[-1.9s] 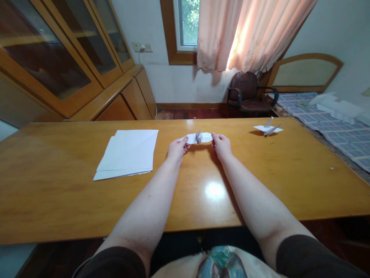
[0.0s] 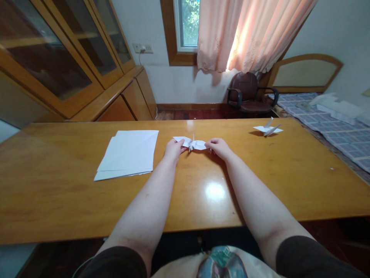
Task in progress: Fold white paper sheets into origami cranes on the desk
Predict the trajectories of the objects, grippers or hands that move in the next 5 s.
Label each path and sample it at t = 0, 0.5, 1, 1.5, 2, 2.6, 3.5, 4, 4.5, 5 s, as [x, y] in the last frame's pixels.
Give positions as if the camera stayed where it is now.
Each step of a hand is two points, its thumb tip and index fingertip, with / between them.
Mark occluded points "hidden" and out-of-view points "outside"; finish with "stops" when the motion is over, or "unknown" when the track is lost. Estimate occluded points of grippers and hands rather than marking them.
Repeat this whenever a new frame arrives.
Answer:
white origami crane: [191, 144] [192, 147] [194, 148] [194, 154] [211, 134] [298, 119] [292, 131] [291, 129] [294, 129] [294, 129]
left hand: [185, 140]/[184, 138] [186, 139]/[185, 140] [184, 136]/[186, 142] [190, 141]/[191, 142] [182, 138]/[184, 138] [185, 140]/[187, 140] [185, 141]/[186, 141] [185, 141]/[186, 142] [184, 141]/[187, 143] [159, 146]/[155, 139]
right hand: [205, 144]/[208, 149] [203, 149]/[205, 152] [202, 146]/[204, 147] [199, 151]/[200, 150] [215, 136]/[215, 139] [299, 123]/[297, 126] [294, 135]/[295, 136] [295, 132]/[295, 133] [295, 138]/[295, 141] [223, 150]/[223, 151]

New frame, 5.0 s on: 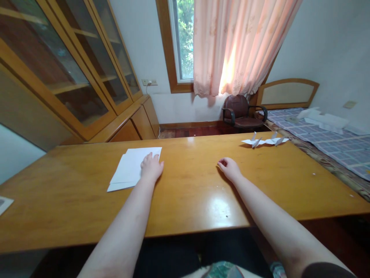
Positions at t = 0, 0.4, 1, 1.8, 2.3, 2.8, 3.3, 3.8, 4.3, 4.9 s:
white square paper sheet: [139, 164] [139, 165] [141, 166] [182, 170] [193, 162] [194, 159] [194, 160] [193, 165] [197, 165] [202, 168]
left hand: [162, 161]/[158, 155] [159, 171]/[149, 163] [152, 171]/[152, 175] [200, 179]/[199, 180] [193, 168]/[192, 159] [192, 171]/[193, 167] [190, 178]/[196, 169] [191, 167]/[190, 159] [187, 167]/[181, 157] [207, 187]/[205, 170]
right hand: [218, 162]/[219, 163] [211, 167]/[215, 158] [213, 166]/[216, 159] [221, 159]/[221, 155] [210, 171]/[210, 167] [208, 171]/[206, 165] [211, 165]/[209, 164] [210, 167]/[212, 173] [213, 165]/[217, 172] [218, 167]/[219, 170]

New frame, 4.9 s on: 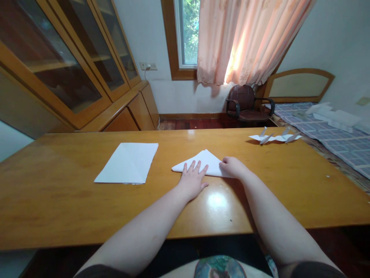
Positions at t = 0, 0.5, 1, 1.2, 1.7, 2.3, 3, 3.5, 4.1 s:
left hand: [209, 184]/[207, 166] [205, 178]/[207, 165] [202, 174]/[207, 166] [202, 175]/[208, 166] [200, 172]/[206, 165] [200, 173]/[204, 164] [208, 182]/[208, 165] stops

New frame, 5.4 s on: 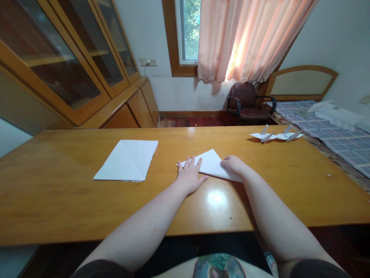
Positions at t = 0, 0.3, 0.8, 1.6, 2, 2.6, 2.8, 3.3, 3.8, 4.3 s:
right hand: [222, 164]/[222, 167] [222, 164]/[222, 167] [222, 164]/[222, 167] [221, 164]/[222, 167] [221, 164]/[222, 167] [215, 155]/[220, 157] stops

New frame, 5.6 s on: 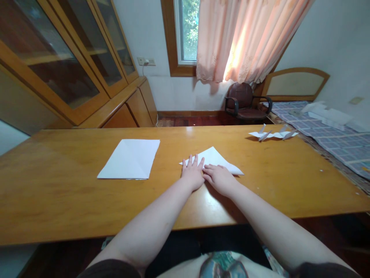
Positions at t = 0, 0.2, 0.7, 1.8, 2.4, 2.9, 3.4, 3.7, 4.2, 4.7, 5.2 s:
white square paper sheet: [212, 161] [212, 160] [211, 161] [200, 154] [200, 154] [200, 154] [200, 154] [200, 154] [200, 154] [200, 154] [208, 153]
right hand: [204, 175]/[202, 172] [211, 175]/[210, 176] [234, 181]/[233, 184] [204, 171]/[201, 162] [207, 169]/[202, 165] [222, 165]/[220, 167] [222, 165]/[220, 168] [223, 165]/[220, 169] [207, 172]/[205, 160] [208, 171]/[205, 160] [214, 164]/[213, 160]

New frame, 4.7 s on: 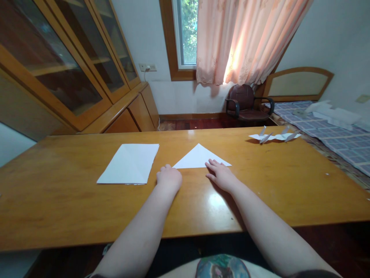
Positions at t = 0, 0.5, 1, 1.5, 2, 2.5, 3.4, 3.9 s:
white square paper sheet: [200, 158] [207, 157] [213, 163] [215, 166] [216, 170] stops
left hand: [177, 173]/[172, 173] [173, 162]/[175, 162] [188, 172]/[188, 172] [191, 172]/[190, 173] [193, 173]/[193, 173] [186, 174]/[186, 174] [218, 197]/[216, 178] unknown
right hand: [208, 175]/[205, 163] [214, 168]/[214, 163] [220, 164]/[223, 165] [219, 165]/[223, 156] [219, 167]/[224, 159] [221, 165]/[225, 160] [222, 162]/[225, 164] [222, 162]/[224, 164]

